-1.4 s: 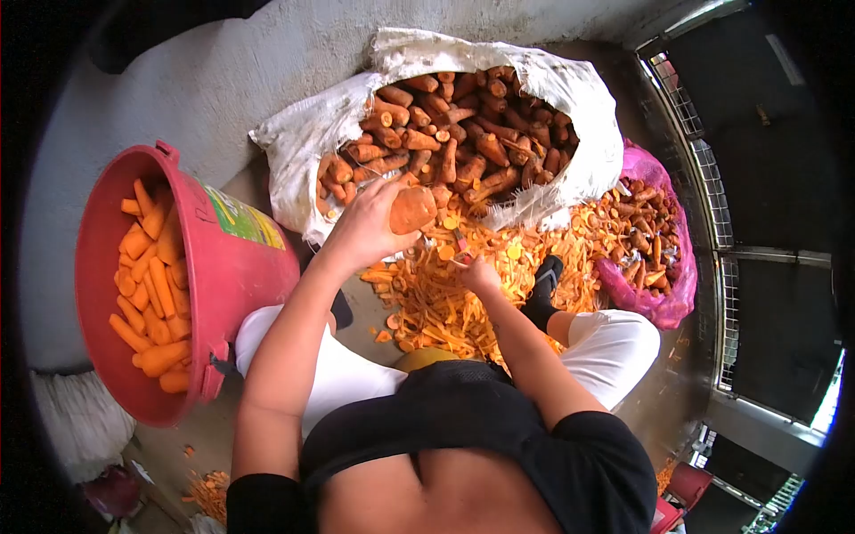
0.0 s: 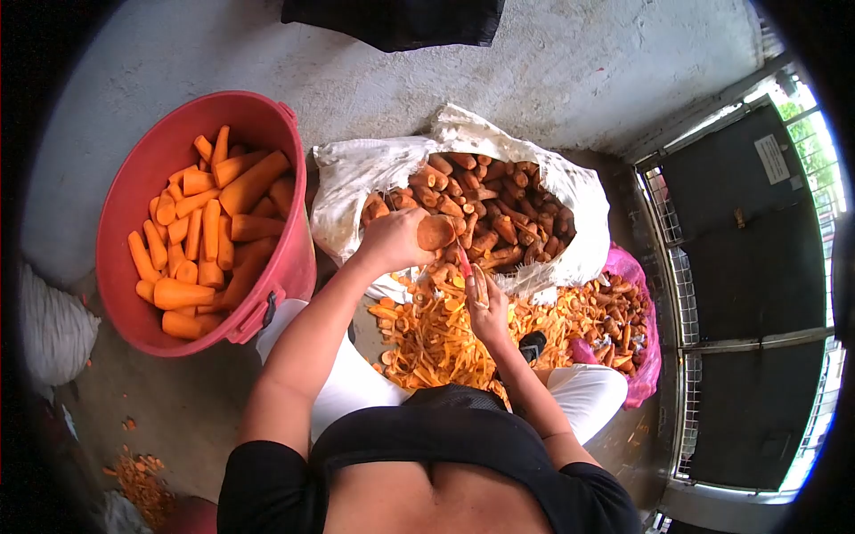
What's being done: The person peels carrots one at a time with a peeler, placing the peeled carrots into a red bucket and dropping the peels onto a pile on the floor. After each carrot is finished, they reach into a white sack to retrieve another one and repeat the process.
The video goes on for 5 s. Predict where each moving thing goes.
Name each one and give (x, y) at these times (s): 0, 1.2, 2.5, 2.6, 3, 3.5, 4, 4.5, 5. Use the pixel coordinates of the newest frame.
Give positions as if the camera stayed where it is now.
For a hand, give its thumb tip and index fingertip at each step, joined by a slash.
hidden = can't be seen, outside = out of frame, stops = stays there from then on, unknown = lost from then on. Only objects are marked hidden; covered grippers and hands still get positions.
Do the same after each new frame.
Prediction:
large thick carrot: (434, 232) (447, 246) (459, 258) (451, 257) (442, 250) (458, 250) (452, 256) (465, 273) (480, 283)
pink-handled knife: (464, 260) (472, 267) (504, 287) (503, 287) (495, 326) (476, 337) stops
Y-shaped vegetable peeler: (478, 286) (487, 291) (510, 311) (510, 310) (501, 323) (506, 307) (497, 297) (523, 294) (511, 292)
left hand: (431, 254)/(422, 217) (441, 263)/(440, 225) (463, 286)/(469, 241) (461, 258)/(462, 235) (437, 217)/(459, 233) (451, 219)/(473, 233) (454, 225)/(464, 236) (467, 246)/(475, 260) (480, 261)/(494, 276)
right hand: (469, 277)/(469, 271) (475, 281)/(472, 279) (504, 305)/(511, 295) (507, 303)/(512, 287) (490, 328)/(503, 335) (499, 312)/(504, 310) (497, 299)/(492, 299) (536, 271)/(539, 292) (524, 263)/(537, 284)

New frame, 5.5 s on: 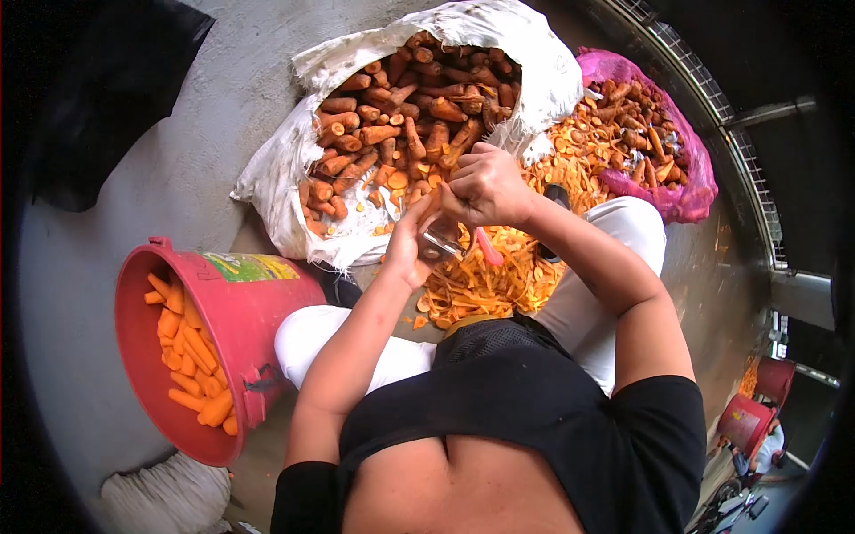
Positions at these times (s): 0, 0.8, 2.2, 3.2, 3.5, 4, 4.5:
large thick carrot: (438, 234) (428, 223) (435, 236) (446, 242) (428, 227) (437, 234) (423, 225)
Y-shaped vegetable peeler: (445, 239) (455, 221) (448, 239) (483, 159) (450, 196) (499, 139) (451, 233)
left hand: (423, 196)/(445, 201) (412, 205)/(436, 205) (419, 198)/(444, 198) (429, 208)/(467, 220) (408, 200)/(438, 204) (419, 202)/(456, 210) (410, 198)/(435, 203)
right hand: (445, 188)/(473, 201) (453, 181)/(477, 190) (449, 190)/(477, 198) (482, 132)/(502, 147) (455, 154)/(477, 173) (506, 102)/(522, 127) (448, 193)/(473, 200)

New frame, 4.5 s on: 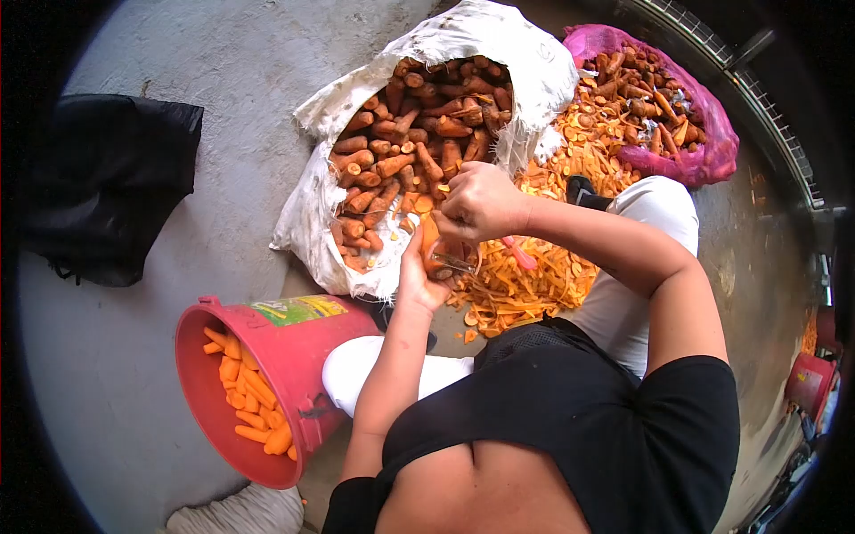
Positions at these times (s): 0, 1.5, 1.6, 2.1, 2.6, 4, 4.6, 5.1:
Y-shaped vegetable peeler: (456, 254) (470, 176) (462, 178) (450, 260) (447, 183) (451, 254) (439, 243) (480, 162)
right hand: (444, 217)/(470, 218) (472, 145)/(499, 158) (462, 145)/(487, 160) (441, 219)/(469, 220) (445, 143)/(465, 158) (442, 214)/(472, 216) (429, 202)/(454, 206) (475, 130)/(499, 137)

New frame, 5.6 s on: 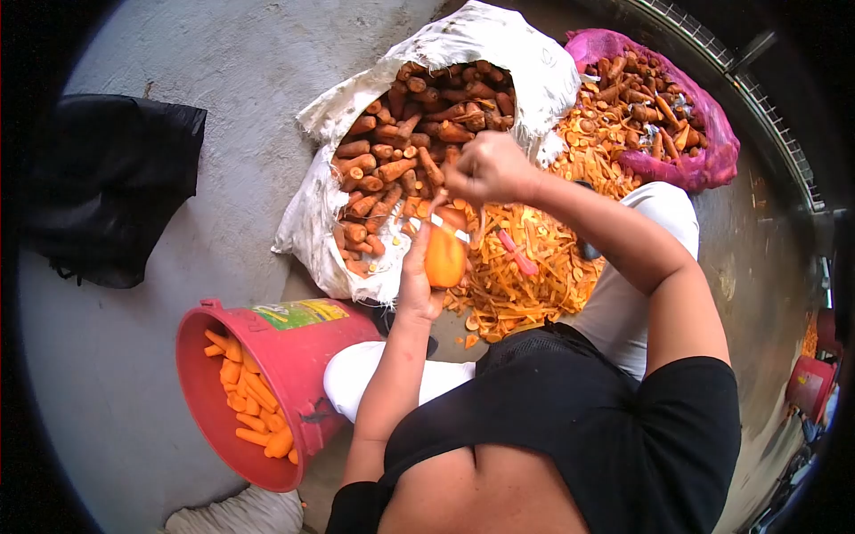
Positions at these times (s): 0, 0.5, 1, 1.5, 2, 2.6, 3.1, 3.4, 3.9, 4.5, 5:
Y-shaped vegetable peeler: (457, 218) (450, 228) (474, 179) (458, 256) (477, 169) (454, 263) (453, 174) (450, 251) (475, 170) (447, 260) (447, 177)
left hand: (418, 226)/(450, 221) (408, 220)/(444, 219) (430, 234)/(465, 230) (416, 222)/(442, 218) (413, 224)/(457, 221) (417, 225)/(444, 221) (413, 225)/(452, 223) (411, 224)/(441, 220) (423, 236)/(461, 230) (413, 226)/(440, 221) (405, 227)/(442, 221)
right hand: (451, 174)/(469, 185) (439, 186)/(455, 191) (466, 149)/(491, 153) (446, 215)/(473, 216) (478, 131)/(498, 147) (440, 223)/(468, 224) (454, 143)/(476, 158) (437, 210)/(461, 213) (470, 142)/(495, 153) (432, 220)/(462, 223) (444, 141)/(463, 158)

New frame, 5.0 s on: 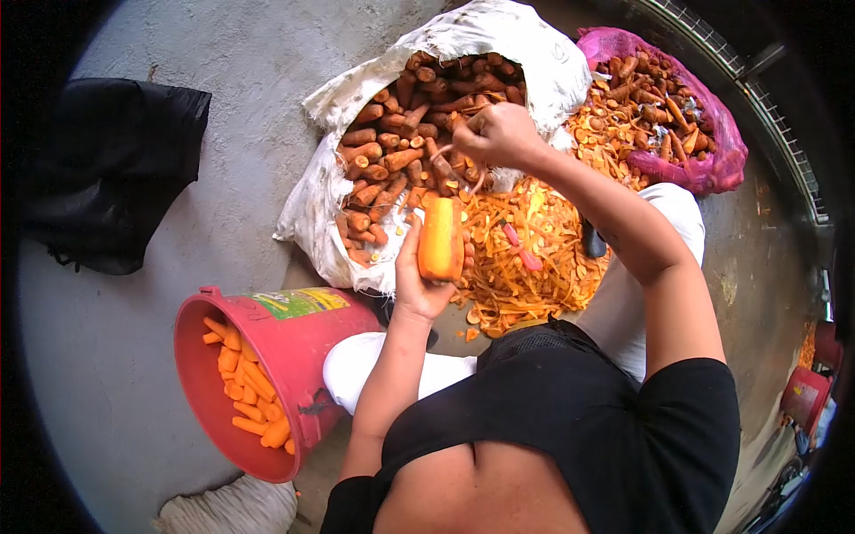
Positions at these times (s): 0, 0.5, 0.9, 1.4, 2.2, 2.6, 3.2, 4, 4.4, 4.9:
large thick carrot: (441, 240) (450, 248) (443, 240) (452, 250) (451, 251) (445, 245) (456, 254) (457, 253) (450, 248) (451, 250)
Y-shaped vegetable peeler: (457, 168) (457, 249) (455, 189) (457, 251) (455, 259) (465, 165) (463, 194) (458, 222) (473, 158) (464, 257)
left hand: (413, 218)/(450, 213) (422, 220)/(453, 216) (416, 219)/(455, 213) (427, 221)/(457, 218) (424, 217)/(454, 218) (423, 220)/(454, 221) (434, 226)/(465, 227) (433, 224)/(464, 226) (423, 219)/(463, 219) (426, 219)/(459, 219)
right hand: (455, 132)/(474, 150) (446, 199)/(473, 207) (450, 147)/(467, 163) (447, 199)/(474, 209) (443, 213)/(474, 218) (466, 125)/(489, 147) (460, 152)/(485, 160) (453, 173)/(475, 188) (472, 133)/(493, 153) (453, 212)/(478, 216)

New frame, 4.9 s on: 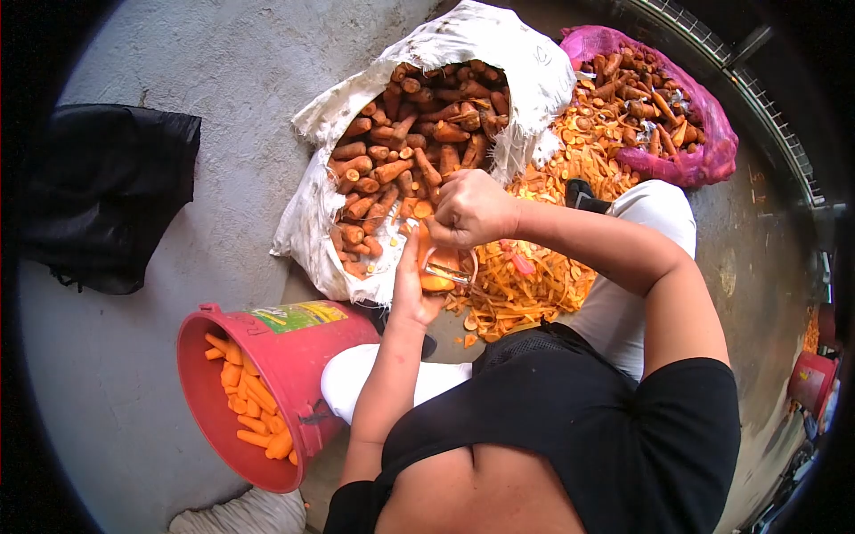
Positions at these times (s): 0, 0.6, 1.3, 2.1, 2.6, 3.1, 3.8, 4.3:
large thick carrot: (437, 259) (434, 262) (437, 254) (430, 254) (451, 273) (443, 266) (440, 260) (446, 270)
Y-shaped vegetable peeler: (449, 266) (473, 144) (447, 262) (447, 263) (466, 194) (455, 218) (446, 277) (479, 162)
left hand: (411, 230)/(443, 229) (407, 236)/(443, 237) (406, 226)/(444, 227) (400, 231)/(435, 231) (423, 246)/(463, 249) (416, 238)/(451, 237) (406, 233)/(436, 227) (418, 243)/(456, 241)
right hand: (435, 223)/(461, 225) (470, 119)/(488, 139) (434, 224)/(459, 226) (432, 220)/(456, 223) (455, 157)/(482, 162) (444, 176)/(463, 185) (433, 235)/(467, 236) (473, 129)/(501, 140)

